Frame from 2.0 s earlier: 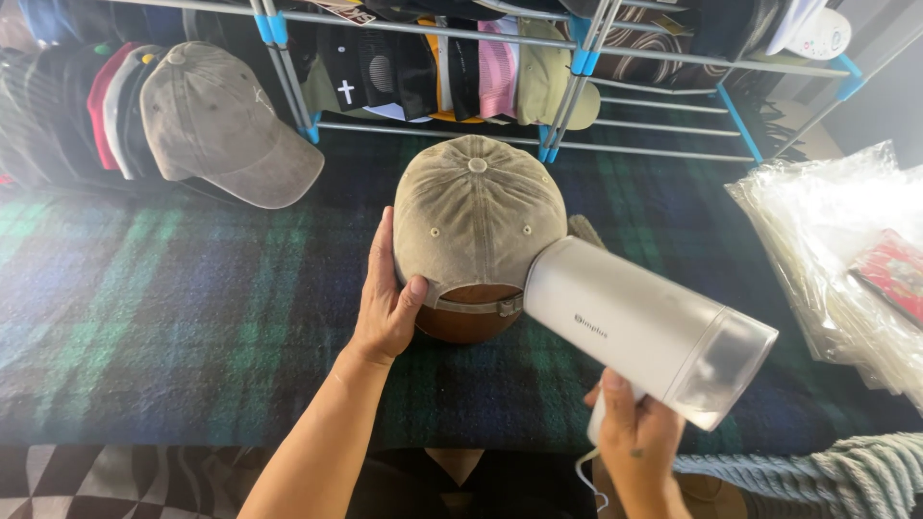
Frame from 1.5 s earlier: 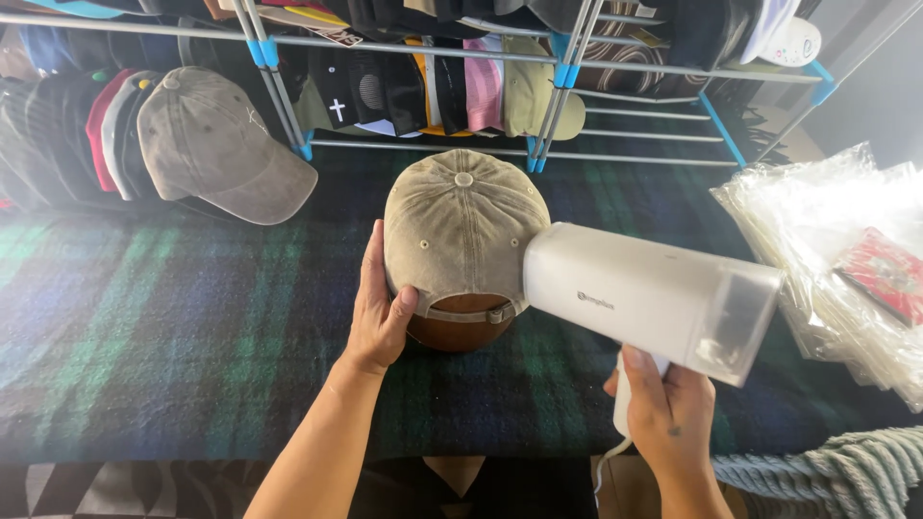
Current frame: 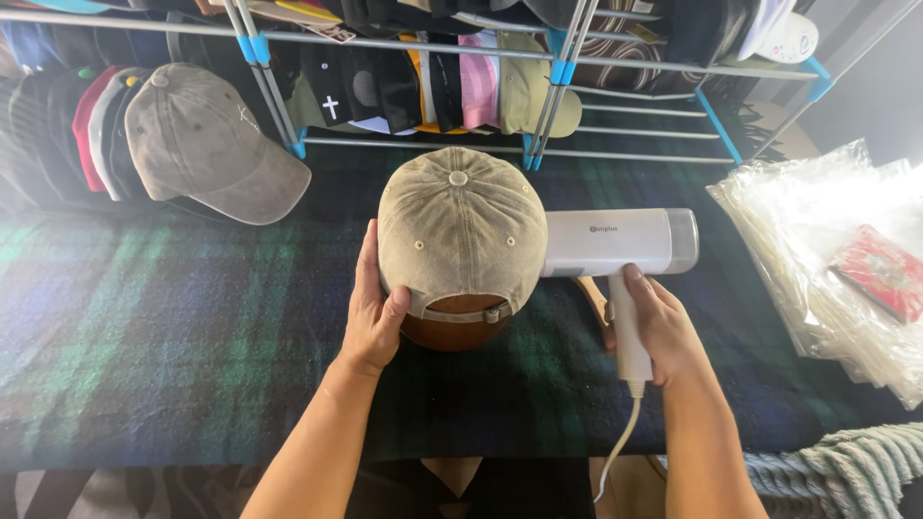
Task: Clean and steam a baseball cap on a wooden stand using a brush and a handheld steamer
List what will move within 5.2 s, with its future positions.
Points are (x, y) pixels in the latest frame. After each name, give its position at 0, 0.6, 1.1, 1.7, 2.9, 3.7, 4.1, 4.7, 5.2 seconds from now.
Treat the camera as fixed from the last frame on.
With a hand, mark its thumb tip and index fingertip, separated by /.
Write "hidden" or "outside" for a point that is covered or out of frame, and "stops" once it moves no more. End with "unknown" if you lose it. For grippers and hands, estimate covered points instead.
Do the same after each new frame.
white handheld steamer: (623, 257) (614, 184) (720, 247) (264, 241) (580, 236) (448, 140) (601, 270) (362, 185) (324, 263)
khaki baseball cap with white embroidery: (461, 234) (463, 236) (461, 244) (461, 244) (456, 176) (487, 249) (462, 181) (499, 244) (486, 230)
left hand: (402, 291)/(372, 227) (388, 271)/(378, 217) (428, 339)/(425, 298) (354, 301)/(350, 284) (452, 277)/(462, 255) (409, 232)/(408, 199) (465, 275)/(470, 261) (376, 286)/(361, 282) (343, 323)/(333, 287)
right hand: (633, 267)/(617, 297) (631, 194)/(619, 226) (716, 303)/(734, 266) (489, 324)/(471, 288) (535, 182)/(512, 184) (546, 180)/(511, 182) (546, 184)/(516, 184) (552, 172)/(510, 161) (537, 180)/(504, 163)

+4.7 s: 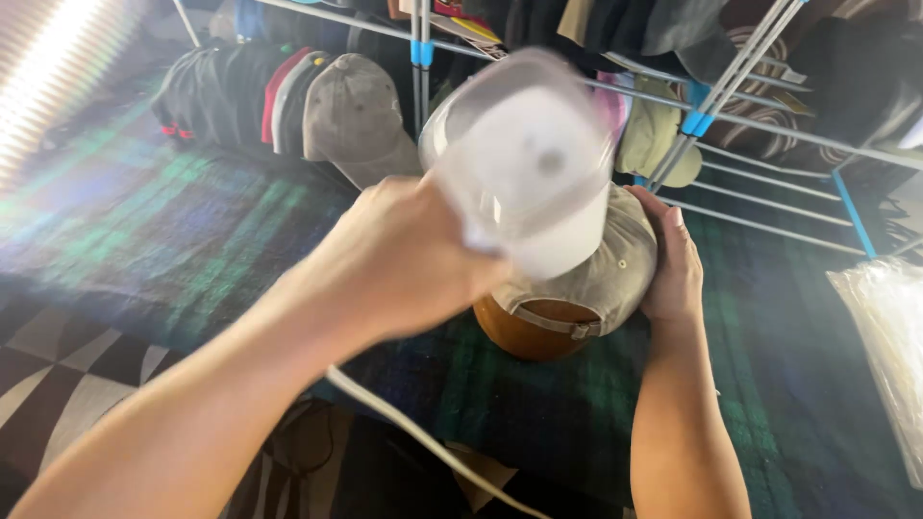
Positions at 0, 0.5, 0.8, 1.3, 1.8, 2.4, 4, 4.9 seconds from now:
white handheld steamer: (519, 173) (454, 233) (415, 309) (456, 135) (416, 209) (370, 225) hidden (342, 255)
khaki baseball cap with white embroidery: (598, 267) (589, 250) (573, 251) (573, 257) (574, 253) (565, 248) (655, 46) (572, 268)
left hand: (507, 262)/(489, 257) (460, 290)/(456, 258) (440, 339)/(430, 349) (467, 197)/(445, 192) (421, 240)/(413, 253) (391, 253)/(376, 261) (565, 13)/outside (521, 365)/(533, 356)
right hand: (677, 209)/(632, 191) (660, 213)/(626, 191) (658, 214)/(629, 186) (660, 215)/(632, 187) (664, 218)/(637, 189) (664, 206)/(664, 189) (613, 100)/(630, 123) (613, 386)/(602, 379)

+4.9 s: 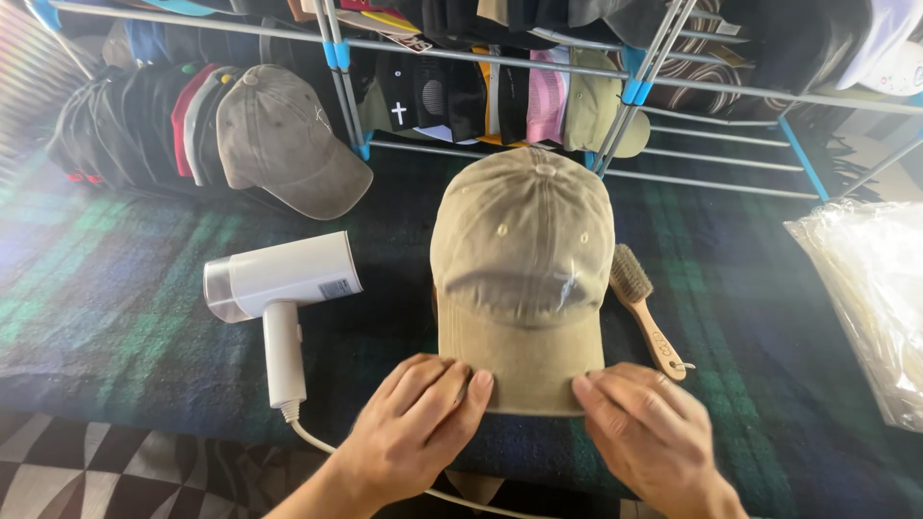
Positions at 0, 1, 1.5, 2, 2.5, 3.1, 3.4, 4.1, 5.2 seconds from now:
white handheld steamer: (283, 288) (283, 288) (283, 288) (283, 288) (283, 288) (283, 288) (285, 290) (319, 116) (365, 144)
khaki baseball cap with white embroidery: (522, 274) (520, 284) (516, 253) (518, 263) (522, 264) (526, 264) (521, 266) stops
left hand: (478, 394)/(490, 380) (426, 216)/(467, 209) (427, 200)/(459, 201) (428, 204)/(457, 190) (426, 211)/(451, 187) (431, 216)/(415, 186) (301, 308)/(261, 335) (328, 193)/(308, 114) (368, 219)/(357, 206)
right hand: (582, 392)/(569, 388) (620, 223)/(567, 212) (613, 190)/(570, 168) (591, 215)/(570, 190) (637, 214)/(579, 194) (608, 211)/(585, 194) (628, 202)/(602, 177) (566, 173)/(551, 155) (565, 164)/(541, 153)

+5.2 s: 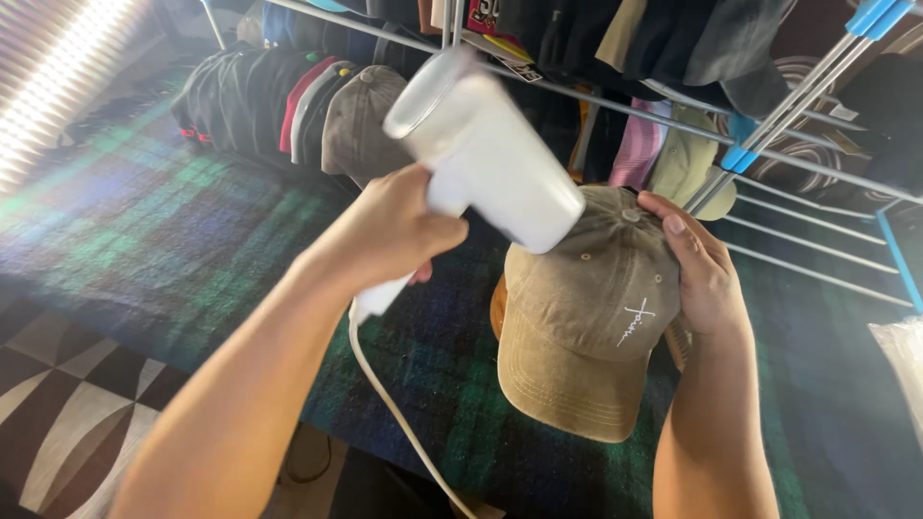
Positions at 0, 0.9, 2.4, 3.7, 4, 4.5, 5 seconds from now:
white handheld steamer: (479, 159) (433, 161) (543, 162) (513, 381) (460, 349) (434, 298) (404, 237)
left hand: (466, 231)/(452, 214) (429, 234)/(423, 210) (503, 249)/(503, 209) (461, 319)/(449, 334) (439, 312)/(431, 298) (415, 276)/(414, 259) (384, 223)/(367, 249)
right hand: (666, 218)/(638, 201) (672, 218)/(643, 200) (660, 224)/(653, 187) (633, 222)/(610, 198) (634, 225)/(612, 199) (634, 220)/(612, 199) (631, 214)/(611, 205)

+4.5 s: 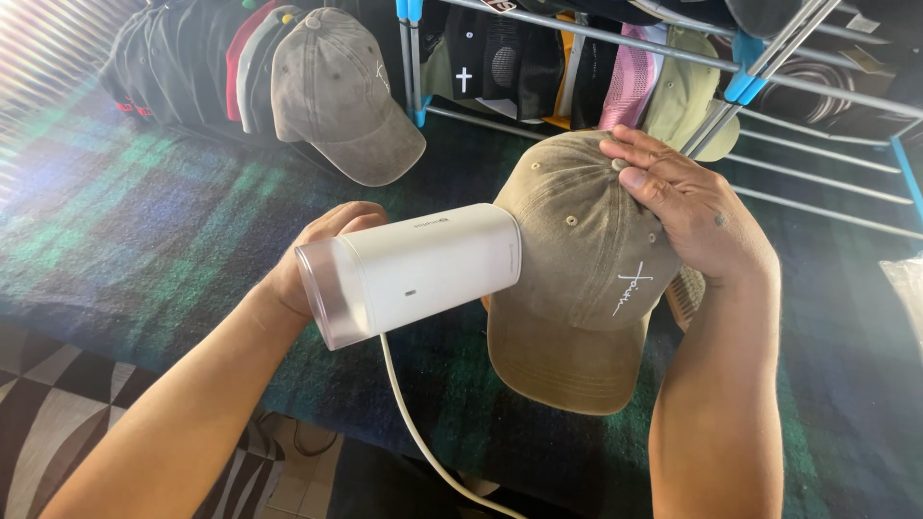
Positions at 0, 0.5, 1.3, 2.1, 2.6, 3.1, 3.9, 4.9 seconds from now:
white handheld steamer: (411, 274) (365, 210) (603, 365) (442, 334) (395, 261) (436, 262) (880, 209) (814, 326)
khaki baseball cap with white embroidery: (580, 268) (577, 274) (583, 234) (586, 267) (579, 266) (589, 360) (589, 360) (573, 269)
left hand: (388, 251)/(384, 233) (340, 197)/(326, 228) (516, 277)/(507, 282) (402, 253)/(398, 268) (364, 240)/(362, 226) (470, 344)/(438, 249) (604, 197)/(614, 137) (533, 144)/(547, 139)
right hand: (628, 171)/(602, 147) (623, 163)/(601, 155) (641, 162)/(610, 145) (638, 164)/(608, 145) (639, 160)/(605, 145) (602, 482)/(568, 389) (859, 314)/(869, 264) (764, 401)/(765, 380)

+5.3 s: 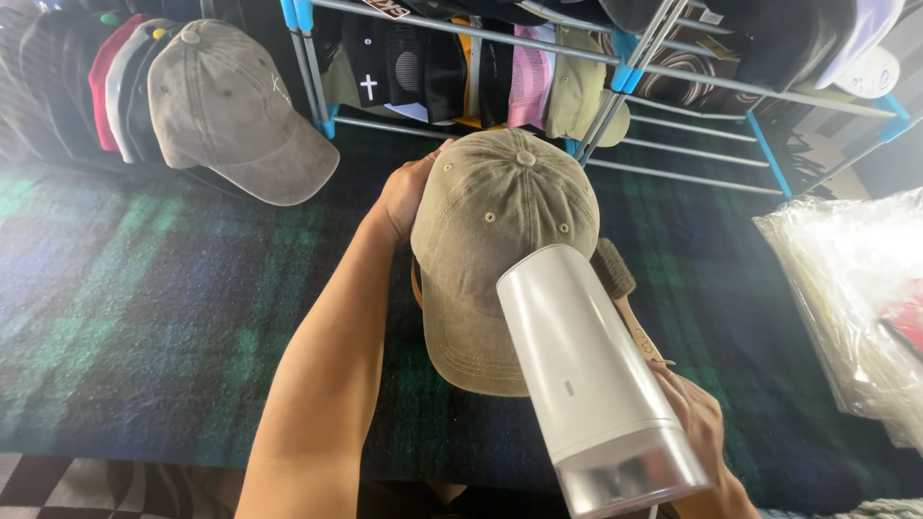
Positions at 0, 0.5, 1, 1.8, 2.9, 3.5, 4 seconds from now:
white handheld steamer: (594, 378) (673, 366) (706, 368) (726, 346) (694, 164) (644, 221) (674, 327)
left hand: (448, 138)/(463, 173) (442, 138)/(459, 166) (417, 140)/(451, 151) (417, 177)/(441, 194) (410, 179)/(436, 222) (399, 191)/(422, 221) (395, 192)/(415, 223)
right hand: (624, 484)/(684, 483) (644, 472)/(690, 456) (635, 418)/(673, 397) (673, 390)/(714, 333) (686, 239)/(698, 219) (655, 244)/(640, 259) (659, 359)/(634, 372)

